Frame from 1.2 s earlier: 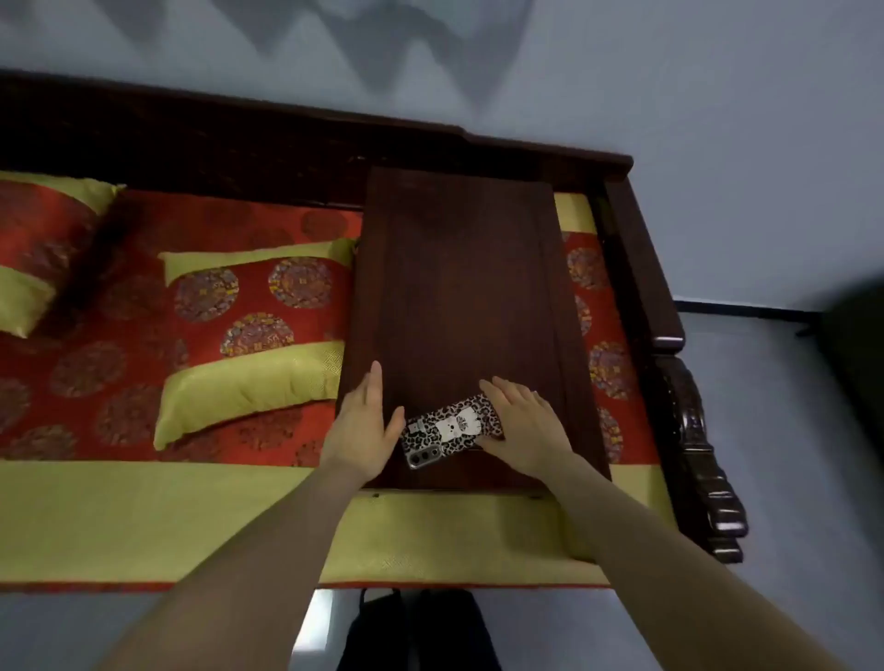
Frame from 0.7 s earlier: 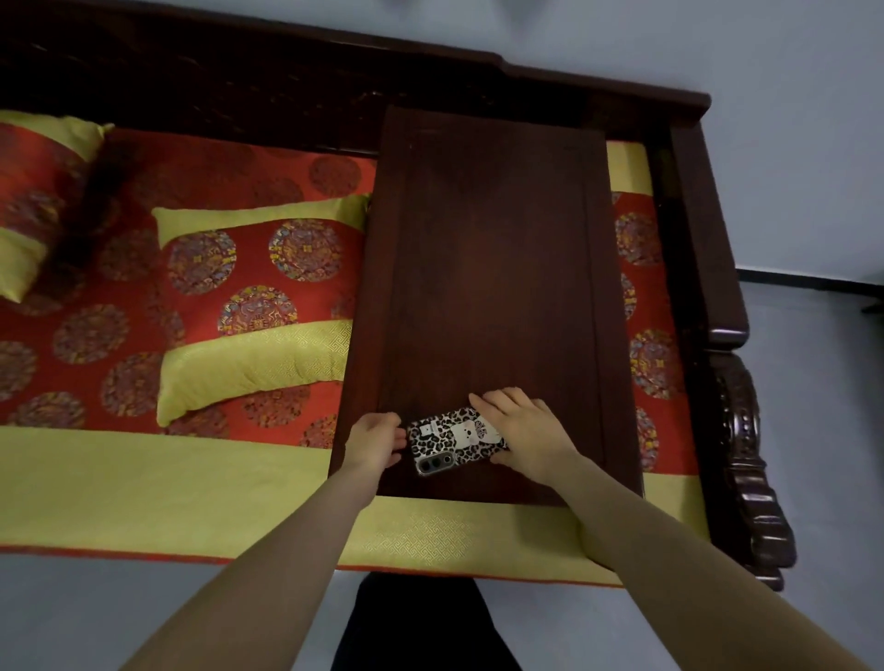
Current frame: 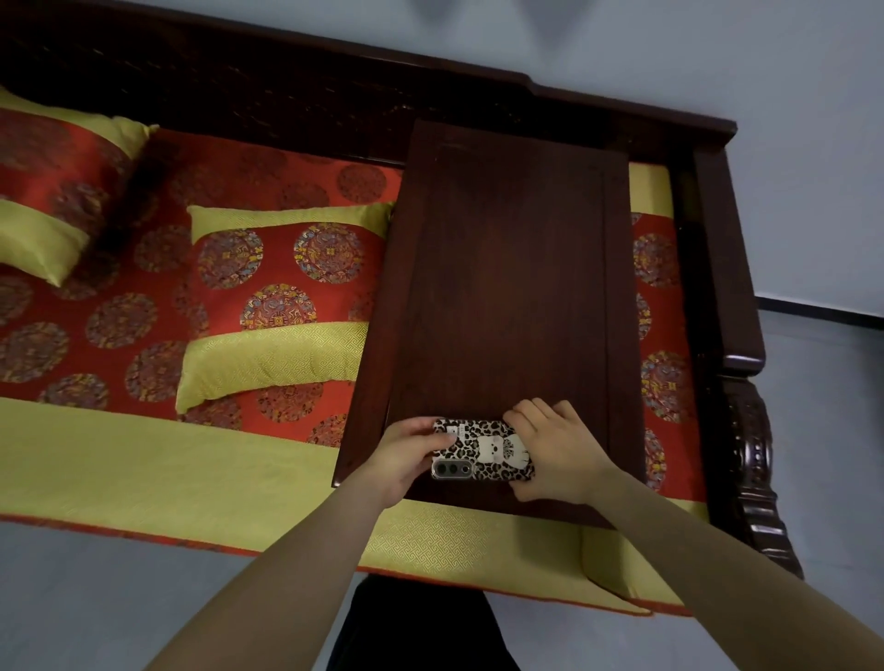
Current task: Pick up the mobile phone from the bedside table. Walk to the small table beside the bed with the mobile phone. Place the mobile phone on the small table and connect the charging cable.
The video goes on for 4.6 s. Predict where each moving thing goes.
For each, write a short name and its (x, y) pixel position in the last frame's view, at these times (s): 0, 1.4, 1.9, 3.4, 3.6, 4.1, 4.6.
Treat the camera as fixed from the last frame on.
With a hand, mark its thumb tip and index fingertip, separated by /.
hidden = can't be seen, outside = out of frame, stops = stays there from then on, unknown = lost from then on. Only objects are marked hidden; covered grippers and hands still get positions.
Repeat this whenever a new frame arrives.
phone in leopard-print case: (482, 451) outside outside outside outside outside outside
left hand: (454, 441)/(447, 425) outside outside outside outside outside outside
right hand: (513, 491)/(507, 424) outside outside outside outside outside outside

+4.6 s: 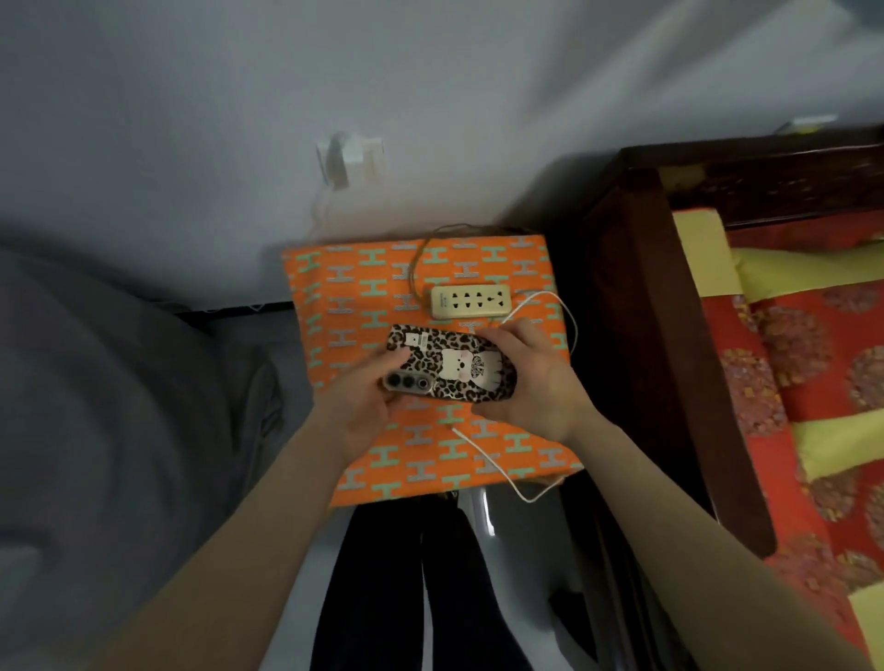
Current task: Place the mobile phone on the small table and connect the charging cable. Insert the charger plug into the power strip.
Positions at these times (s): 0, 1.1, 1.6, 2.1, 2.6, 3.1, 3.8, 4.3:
phone in leopard-print case: (449, 364) (399, 336) (415, 342) (413, 352) (404, 363) (418, 371) stops
white charger plug: (493, 390) (493, 390) (493, 390) (493, 390) (496, 387) (512, 333) (481, 290) (475, 295)
white charging cable: (564, 304) (548, 295) (550, 297) (553, 299) (562, 304) (593, 317) (576, 288) (576, 302)
left hand: (411, 356)/(417, 351) (367, 336)/(381, 333) (384, 337)/(399, 336) (384, 349)/(398, 340) (392, 344)/(393, 340) (445, 310)/(432, 296) (462, 305)/(459, 299) (452, 305)/(455, 301)
right hand: (473, 410)/(480, 328) (468, 368)/(466, 358) (474, 345)/(473, 333) (479, 359)/(472, 356) (478, 385)/(509, 371) (508, 325)/(524, 312) (464, 285)/(486, 275) (458, 294)/(480, 276)

